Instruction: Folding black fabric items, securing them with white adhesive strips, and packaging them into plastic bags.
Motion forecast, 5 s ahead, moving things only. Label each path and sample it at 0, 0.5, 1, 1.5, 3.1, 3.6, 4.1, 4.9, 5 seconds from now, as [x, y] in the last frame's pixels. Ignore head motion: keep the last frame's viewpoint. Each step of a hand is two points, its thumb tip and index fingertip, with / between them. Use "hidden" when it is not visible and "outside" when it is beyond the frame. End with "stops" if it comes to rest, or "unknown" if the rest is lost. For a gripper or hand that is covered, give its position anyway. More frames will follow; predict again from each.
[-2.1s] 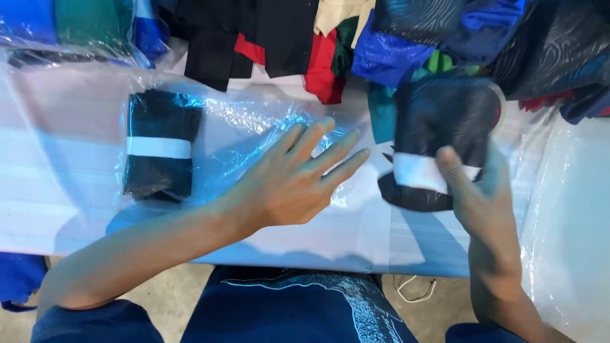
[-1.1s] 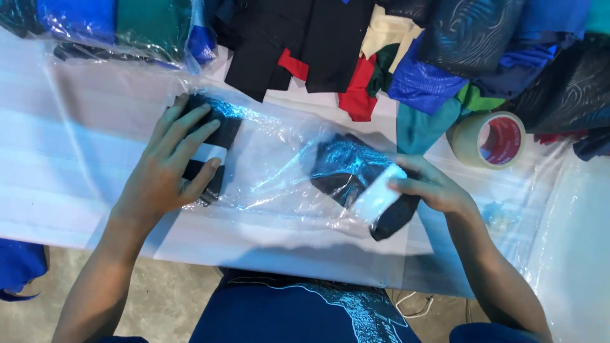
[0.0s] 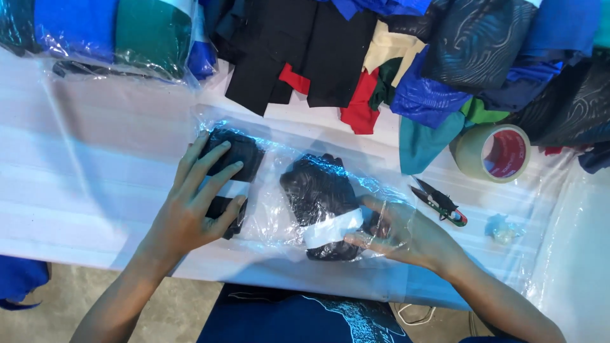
black fabric bundle with white band: [322, 207] [310, 206] [288, 198] [280, 196] [291, 199] stops
patterned black fabric bundle with white band: [477, 43] [477, 43] [477, 43] [477, 43] hidden [388, 139] [410, 154] [458, 253] [452, 249]
clear plastic bag: [295, 195] [302, 198] [302, 193] [302, 192] [302, 191] [299, 208] [299, 208] [301, 193] [301, 194]
black fabric bundle with white band: [229, 184] [232, 188] [228, 186] [218, 184] stops
left hand: [243, 201]/[241, 169] [248, 206]/[244, 173] [243, 210]/[237, 164] [257, 218]/[249, 167] [309, 220]/[304, 159] [371, 254]/[366, 151] [372, 269]/[380, 164] [304, 224]/[303, 171] [302, 226]/[302, 171]
right hand: [353, 245]/[356, 206] [327, 248]/[325, 216] [306, 242]/[302, 185] [294, 232]/[287, 174] unknown

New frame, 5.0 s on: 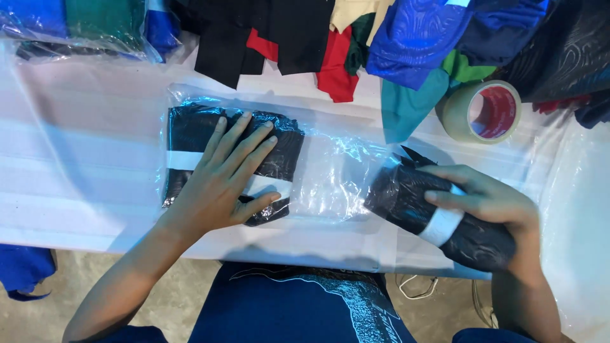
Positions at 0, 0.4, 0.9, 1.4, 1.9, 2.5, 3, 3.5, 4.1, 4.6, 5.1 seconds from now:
patterned black fabric bundle with white band: [438, 213] [385, 191] [344, 191] [352, 195] [338, 189] [321, 184] [350, 189] [335, 176] [326, 173] [323, 170] [331, 151]
clear plastic bag: [278, 164] [272, 163] [270, 166] [270, 165] [269, 164] [265, 163] [268, 160] [264, 156] [269, 163] [264, 162] [279, 178]
left hand: [281, 196]/[276, 140] [276, 200]/[274, 144] [280, 213]/[281, 152] [280, 223]/[279, 150] [279, 225]/[280, 152] [281, 221]/[276, 144] [281, 218]/[275, 140] [301, 231]/[315, 206] [358, 247]/[365, 234] [354, 226]/[362, 214] [345, 251]/[342, 192]
right hand: [427, 198]/[404, 178] [396, 182]/[378, 155] [351, 191]/[343, 172] [362, 189]/[350, 163] [347, 183]/[344, 160] [316, 173]/[317, 163] [370, 186]/[365, 168] [345, 173]/[353, 143] [327, 165]/[327, 148] [326, 169]/[322, 144] unknown

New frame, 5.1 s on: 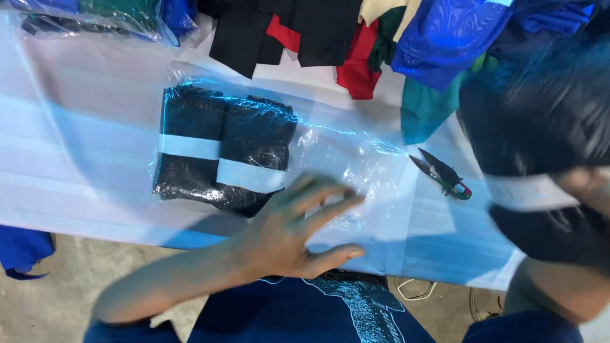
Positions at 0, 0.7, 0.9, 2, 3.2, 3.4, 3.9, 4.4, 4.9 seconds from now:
patterned black fabric bundle with white band: [353, 153] [384, 112] [401, 109] [354, 145] [370, 107] [401, 71] [407, 81] [405, 86] [380, 129]
left hand: [363, 259]/[363, 197] [335, 201]/[337, 143] [333, 197]/[340, 138] [268, 143]/[284, 118] [366, 156]/[355, 56] [375, 157]/[344, 38] [402, 140]/[397, 104] [391, 159]/[396, 98] [338, 183]/[344, 130]

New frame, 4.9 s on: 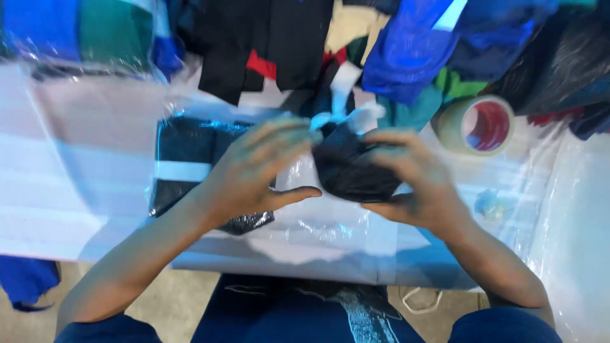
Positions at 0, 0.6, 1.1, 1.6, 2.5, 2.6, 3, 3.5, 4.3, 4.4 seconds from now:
patterned black fabric bundle with white band: [348, 143] [330, 170] [329, 153] [330, 152] [346, 98] [335, 103] [363, 137] [483, 145] [414, 218] [404, 220]
left hand: [316, 195]/[314, 146] [315, 226]/[322, 215] [324, 188]/[328, 163] [323, 168]/[321, 167] [339, 139]/[336, 103] [329, 132]/[310, 80] [339, 151]/[330, 116] [410, 196]/[404, 142] [356, 200]/[354, 196] [355, 200]/[353, 199]
right hand: [361, 210]/[373, 159] [332, 222]/[330, 200] [334, 196]/[334, 159] [333, 184]/[361, 132] [372, 114]/[380, 119] [418, 106]/[409, 112] [350, 204]/[352, 166] [511, 185]/[490, 124] [420, 206]/[406, 206] [403, 205]/[395, 209]

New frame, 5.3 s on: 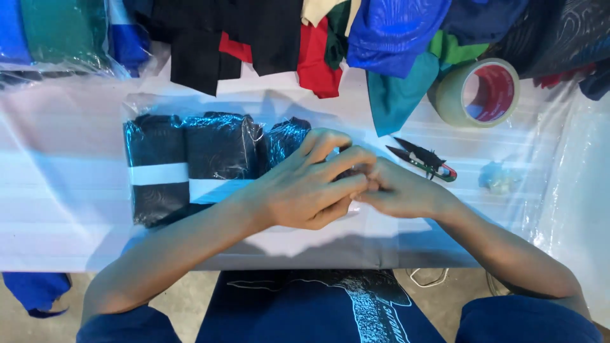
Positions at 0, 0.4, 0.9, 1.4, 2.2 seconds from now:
patterned black fabric bundle with white band: [291, 143] [306, 171] [315, 174] [292, 173] [303, 174]
left hand: [357, 192]/[363, 185] [260, 199]/[260, 154] [262, 209]/[251, 146] [266, 221]/[259, 147] [263, 254]/[267, 157]
right hand: [353, 193]/[357, 193] [323, 196]/[324, 170] [330, 187]/[334, 165] [300, 191]/[295, 148] [308, 204]/[302, 157]

